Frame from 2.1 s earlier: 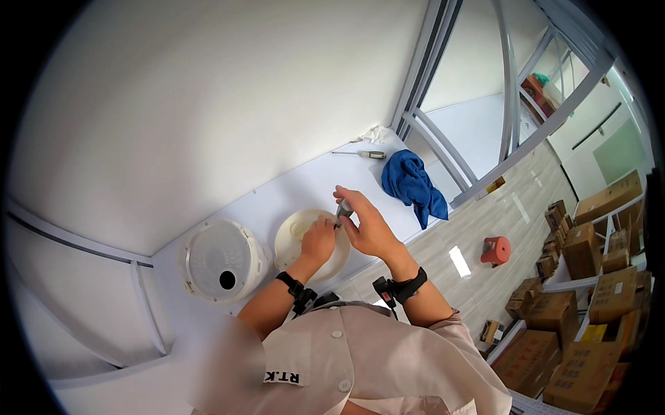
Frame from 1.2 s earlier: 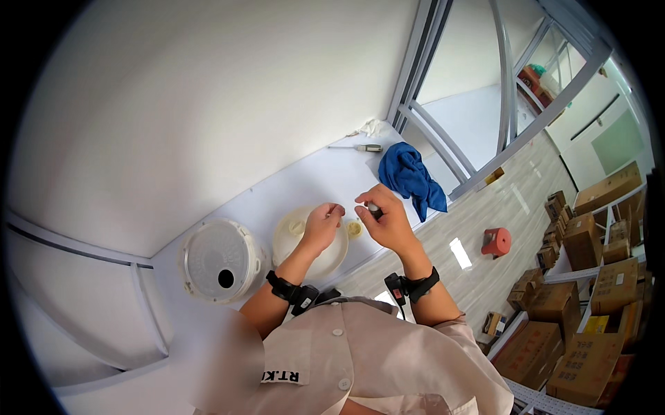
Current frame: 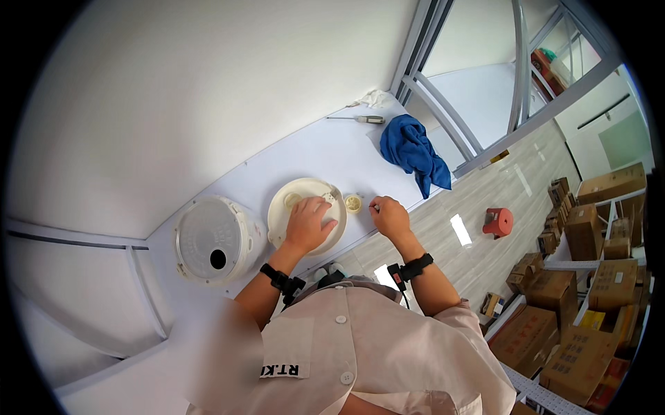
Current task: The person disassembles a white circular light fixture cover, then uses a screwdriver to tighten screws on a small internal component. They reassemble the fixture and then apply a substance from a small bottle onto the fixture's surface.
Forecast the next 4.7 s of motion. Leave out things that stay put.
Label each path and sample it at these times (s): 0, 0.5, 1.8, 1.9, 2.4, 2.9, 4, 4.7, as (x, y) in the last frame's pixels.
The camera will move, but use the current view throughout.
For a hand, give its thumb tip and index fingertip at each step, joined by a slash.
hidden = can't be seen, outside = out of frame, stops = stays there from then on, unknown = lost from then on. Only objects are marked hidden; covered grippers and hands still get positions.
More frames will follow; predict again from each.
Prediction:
grey-handled screwdriver: (375, 206) (370, 207) (345, 189) (345, 189) (340, 189) (331, 188) (327, 188) (321, 187)
right hand: (372, 208)/(373, 207) (367, 209)/(368, 206) (341, 192)/(343, 175) (340, 193)/(344, 176) (335, 192)/(338, 172) (321, 194)/(323, 164) (329, 195)/(321, 172) (322, 190)/(313, 171)

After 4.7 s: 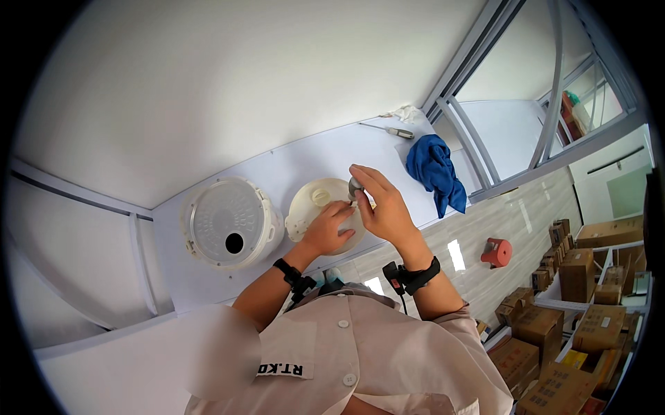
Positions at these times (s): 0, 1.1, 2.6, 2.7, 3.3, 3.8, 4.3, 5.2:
grey-handled screwdriver: (354, 189) (361, 193) (364, 189) (364, 188) (364, 186) (384, 182) (408, 191) (428, 199)
left hand: (351, 232)/(354, 210) (351, 233)/(354, 210) (351, 233)/(354, 208) (351, 233)/(354, 209) (351, 233)/(352, 211) (350, 223)/(352, 203) (351, 209)/(348, 203) (364, 222)/(365, 215)
right hand: (353, 193)/(350, 172) (364, 198)/(357, 176) (367, 197)/(365, 167) (364, 198)/(366, 167) (361, 196)/(365, 163) (381, 188)/(398, 159) (415, 188)/(440, 169) (434, 197)/(460, 182)

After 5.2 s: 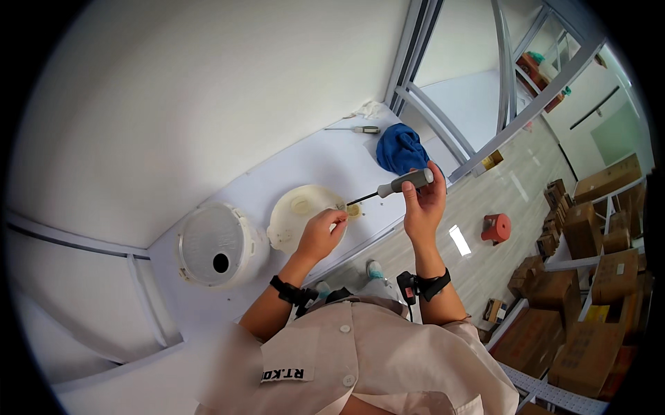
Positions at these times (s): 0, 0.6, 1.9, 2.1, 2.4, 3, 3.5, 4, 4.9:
grey-handled screwdriver: (398, 186) (442, 169) (441, 175) (438, 175) (427, 176) (406, 195) (396, 203) (407, 193) (388, 200)
small round cream cap: (353, 210) hidden hidden hidden (348, 208) (382, 200) (383, 209) (396, 195) (385, 201)
thin translucent sealing ring: hidden hidden hidden hidden hidden hidden (379, 211) (371, 209) (365, 194)
left hand: (344, 223)/(343, 216) (366, 207)/(367, 201) (346, 217)/(340, 200) (344, 221)/(337, 207) (353, 218)/(342, 202) (385, 205)/(370, 191) (375, 216)/(370, 215) (368, 220)/(365, 220) (361, 207)/(362, 208)
right hand: (403, 183)/(427, 161) (446, 168)/(457, 145) (438, 177)/(441, 149) (435, 176)/(438, 148) (424, 179)/(426, 151) (395, 216)/(387, 185) (385, 225)/(383, 199) (395, 206)/(395, 185) (385, 212)/(386, 191)

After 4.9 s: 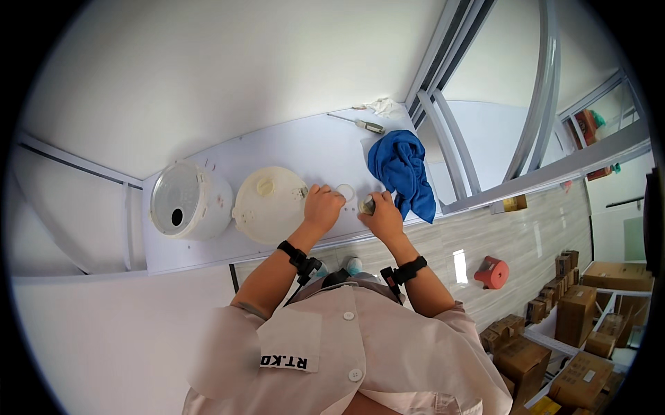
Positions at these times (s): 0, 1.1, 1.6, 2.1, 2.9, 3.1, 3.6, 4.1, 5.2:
grey-handled screwdriver: (369, 206) (319, 201) (346, 200) (343, 190) (346, 182) (353, 184) (369, 180) (364, 185) (344, 185)
round white plastic cover: (271, 205) (273, 202) (274, 189) (298, 180) (313, 179) (276, 165) (287, 184) (294, 204) (292, 206)
curved white plastic handle: hidden hidden hidden (298, 180) (317, 167) (320, 168) (341, 183) (337, 189) (328, 200)
left hand: (338, 204)/(339, 205) (291, 236)/(293, 231) (281, 217)/(281, 212) (279, 195)/(278, 182) (304, 199)/(297, 187) (278, 189)/(272, 183) (268, 196)/(264, 183) (270, 209)/(269, 197) (268, 209)/(252, 205)
right hand: (361, 217)/(369, 197) (308, 209)/(311, 196) (329, 202)/(334, 193) (320, 198)/(331, 174) (324, 190)/(335, 170) (328, 194)/(339, 173) (349, 180)/(355, 160) (343, 182)/(347, 169) (331, 190)/(343, 180)

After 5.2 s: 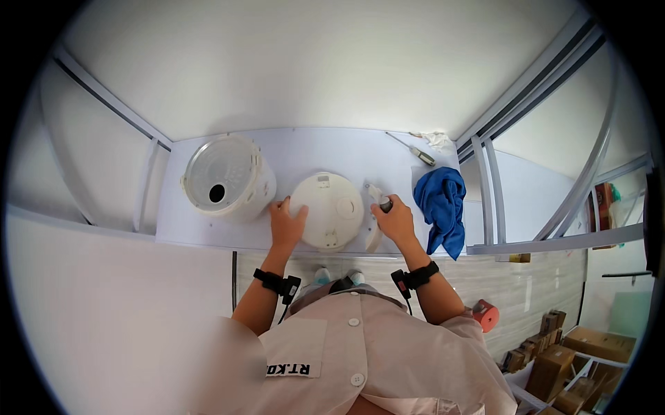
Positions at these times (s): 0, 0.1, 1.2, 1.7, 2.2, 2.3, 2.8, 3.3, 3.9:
grey-handled screwdriver: (386, 204) (386, 204) (393, 203) (416, 208) (423, 218) (423, 216) (390, 209) (259, 201) (222, 193)
left hand: (304, 208)/(288, 199) (305, 208)/(288, 197) (312, 204)/(296, 191) (331, 208)/(326, 199) (331, 225)/(326, 213) (332, 225)/(327, 214) (282, 207)/(278, 200) (225, 200)/(220, 196) (242, 206)/(236, 203)
right hand: (373, 206)/(385, 199) (372, 206)/(384, 199) (382, 201)/(392, 199) (399, 202)/(406, 199) (405, 214)/(410, 211) (405, 214)/(410, 210) (376, 216)/(380, 185) (250, 203)/(265, 166) (216, 198)/(240, 157)

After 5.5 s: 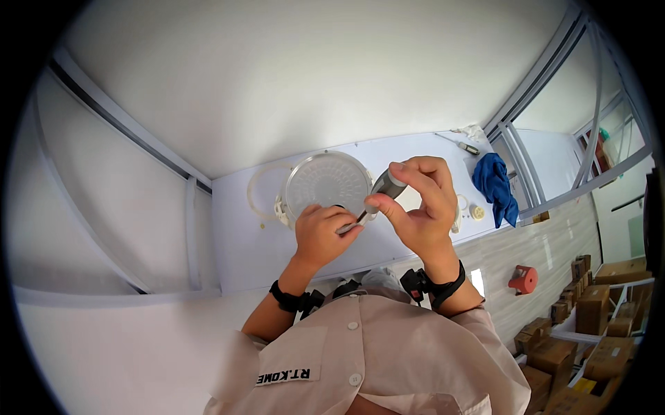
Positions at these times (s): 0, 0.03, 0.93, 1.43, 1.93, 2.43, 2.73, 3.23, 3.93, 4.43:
grey-handled screwdriver: (384, 190) (384, 190) (379, 224) (376, 228) (413, 221) (480, 219) (467, 218) (446, 213) (394, 222) (394, 224)
hinged metal cooker lid with white rim: (328, 193) (329, 192) (337, 197) (339, 200) (341, 195) (283, 172) (262, 177) (341, 198) stops
left hand: (357, 226)/(351, 223) (357, 226)/(351, 223) (357, 240)/(347, 235) (358, 240)/(349, 226) (364, 241)/(350, 222) (281, 215)/(265, 194) (249, 221)/(250, 191) (362, 241)/(355, 218) (365, 246)/(359, 222) (364, 243)/(360, 222)
right hand: (377, 194)/(391, 163) (378, 194)/(389, 164) (374, 233)/(371, 206) (369, 239)/(367, 211) (429, 234)/(457, 209) (530, 239)/(554, 222) (516, 231)/(539, 210) (468, 225)/(510, 199) (398, 231)/(411, 201) (396, 233)/(408, 207)

